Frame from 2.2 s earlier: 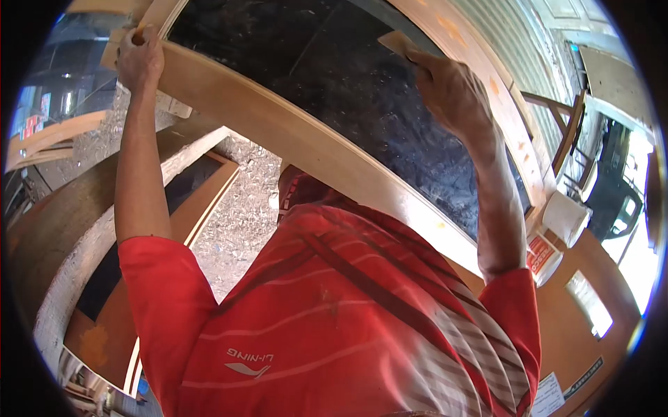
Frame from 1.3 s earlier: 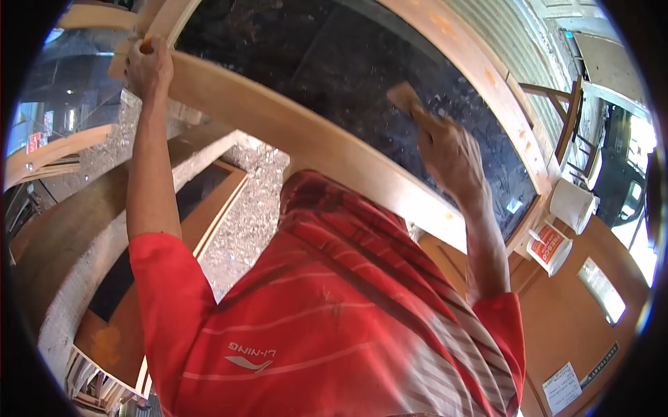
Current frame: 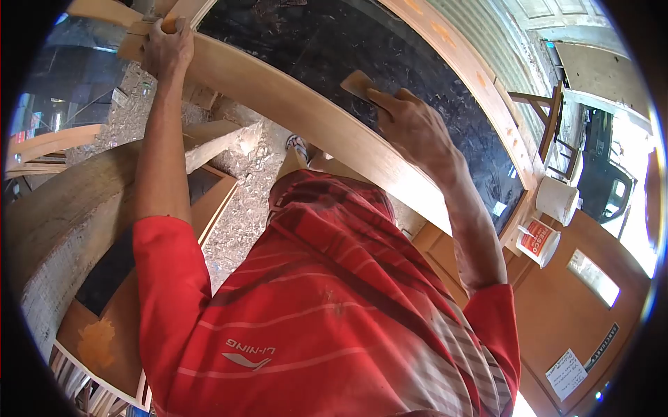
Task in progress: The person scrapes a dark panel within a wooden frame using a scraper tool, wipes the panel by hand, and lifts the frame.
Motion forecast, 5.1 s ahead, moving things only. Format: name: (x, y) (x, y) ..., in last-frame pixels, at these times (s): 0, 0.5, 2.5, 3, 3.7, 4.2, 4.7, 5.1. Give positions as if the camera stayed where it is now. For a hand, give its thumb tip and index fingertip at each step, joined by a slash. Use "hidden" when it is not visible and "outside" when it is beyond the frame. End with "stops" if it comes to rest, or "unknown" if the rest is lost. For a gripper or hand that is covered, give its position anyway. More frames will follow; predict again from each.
metal scraper with dark handle: (368, 93) (442, 150) hidden hidden (272, 47) (240, 33) (329, 80) (385, 116)
right hand: (386, 112)/(373, 92) (450, 167)/(449, 154) unknown

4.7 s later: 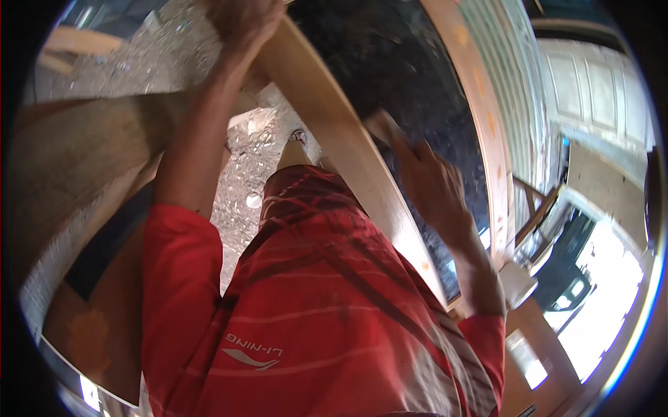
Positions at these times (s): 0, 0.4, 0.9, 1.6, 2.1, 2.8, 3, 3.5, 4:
metal scraper with dark handle: (390, 134) (416, 181) (416, 183) (457, 267) (462, 277) (460, 274) (462, 276) (444, 258) (452, 252)
left hand: outside outside outside (428, 134)/(435, 93) (450, 264)/(468, 250) (434, 246)/(451, 234) (422, 261)/(440, 252) (449, 170)/(467, 148) (448, 197)/(469, 174)
right hand: (410, 167)/(396, 132) (423, 211)/(421, 186) (421, 206)/(423, 185) (447, 275)/(459, 270) (453, 281)/(460, 279) (449, 275)/(459, 276) (451, 278)/(461, 278) (436, 268)/(444, 259) (446, 268)/(451, 259)

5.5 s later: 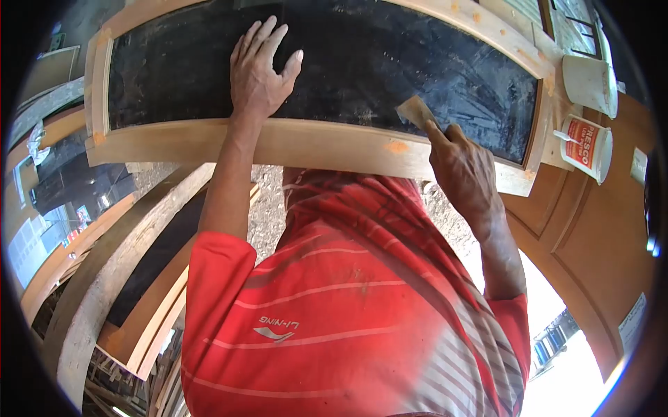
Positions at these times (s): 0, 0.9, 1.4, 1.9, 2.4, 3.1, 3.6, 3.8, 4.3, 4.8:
metal scraper with dark handle: (424, 119) (435, 52) (416, 37) (394, 18) (344, 10) (363, 37) (274, 38) (276, 31) (312, 15) (396, 42)
left hand: (299, 51)/(285, 25) (296, 51)/(283, 27) (296, 54)/(282, 26) (296, 63)/(282, 26) (256, 59)/(244, 27) (241, 62)/(227, 32) (216, 62)/(201, 39) (207, 58)/(191, 37) (196, 49)/(165, 30) (229, 40)/(196, 20)
right hand: (442, 146)/(433, 126) (448, 68)/(443, 60) (427, 50)/(424, 52) (403, 32)/(405, 40) (353, 33)/(355, 32) (372, 55)/(371, 49) (291, 55)/(282, 40) (291, 59)/(279, 36) (313, 56)/(308, 21) (393, 80)/(402, 45)

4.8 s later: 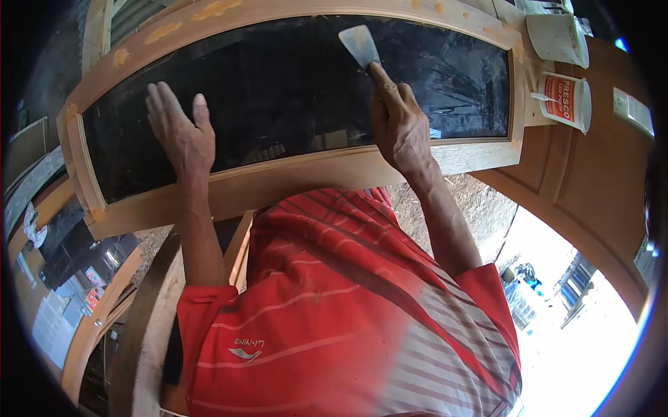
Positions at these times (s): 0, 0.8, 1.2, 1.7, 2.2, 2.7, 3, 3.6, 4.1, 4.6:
metal scraper with dark handle: (368, 60) (505, 107) (525, 125) (494, 91) (503, 87) (507, 85) (508, 88) (507, 75) (503, 85) (505, 84)
left hand: (203, 95)/(163, 81) (413, 70)/(397, 31) (424, 88)/(415, 48) (391, 112)/(359, 72) (432, 81)/(407, 40) (414, 80)/(380, 54) (421, 88)/(400, 56) (433, 104)/(434, 66) (435, 102)/(431, 64) (411, 94)/(396, 61)
right hand: (374, 99)/(376, 63) (500, 127)/(506, 109) (519, 148)/(526, 129) (496, 105)/(492, 95) (508, 100)/(501, 88) (512, 99)/(506, 89) (514, 101)/(506, 94) (511, 86)/(505, 80) (508, 101)/(501, 87) (511, 102)/(504, 90)

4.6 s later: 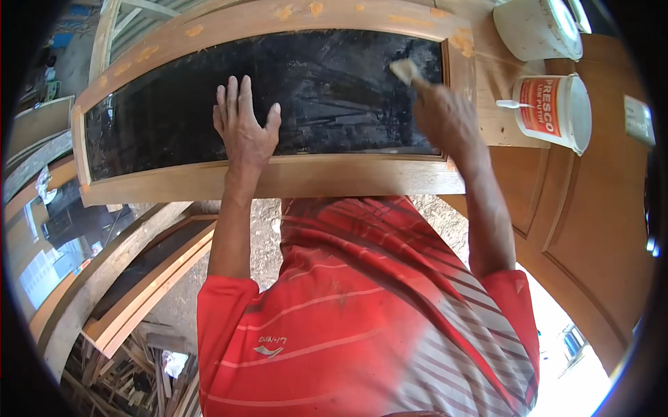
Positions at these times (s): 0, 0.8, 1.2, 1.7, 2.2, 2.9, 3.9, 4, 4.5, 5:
metal scraper with dark handle: (412, 78) (400, 64) (401, 76) (405, 77) (414, 70) (407, 72) (395, 74) (392, 70) (393, 69) (400, 83)
left hand: (273, 108)/(244, 78) (262, 105)/(236, 83) (262, 105)/(234, 83) (205, 107)/(178, 94) (188, 109)/(164, 106) (188, 109)/(166, 106) unknown
right hand: (421, 101)/(415, 88) (419, 95)/(412, 84) (408, 86)/(404, 77) (415, 87)/(408, 75) (422, 85)/(414, 72) (420, 92)/(414, 78) (410, 87)/(401, 77) (408, 84)/(398, 73) (405, 81)/(397, 68) (411, 90)/(403, 75)

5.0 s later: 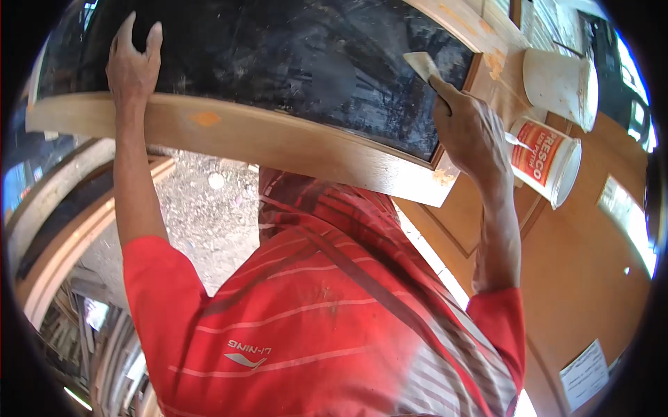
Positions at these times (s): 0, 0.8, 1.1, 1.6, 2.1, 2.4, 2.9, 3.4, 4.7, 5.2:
metal scraper with dark handle: (430, 75) (422, 53) (415, 37) (417, 43) (377, 55) (365, 21) (363, 5) (372, 3) (370, 7) (371, 28)
left hand: (159, 20)/(134, 10) (156, 28)/(131, 19) (157, 24)/(132, 16) (160, 27)/(142, 20) (171, 31)/(156, 7) (178, 35)/(164, 3) unknown
right hand: (441, 88)/(434, 69) (437, 78)/(427, 61) (428, 62)/(418, 43) (421, 67)/(420, 48) (375, 86)/(380, 57) (361, 47)/(368, 28) (364, 25)/(367, 15) (371, 19)/(373, 14) (366, 25)/(367, 16) (368, 46)/(371, 38)

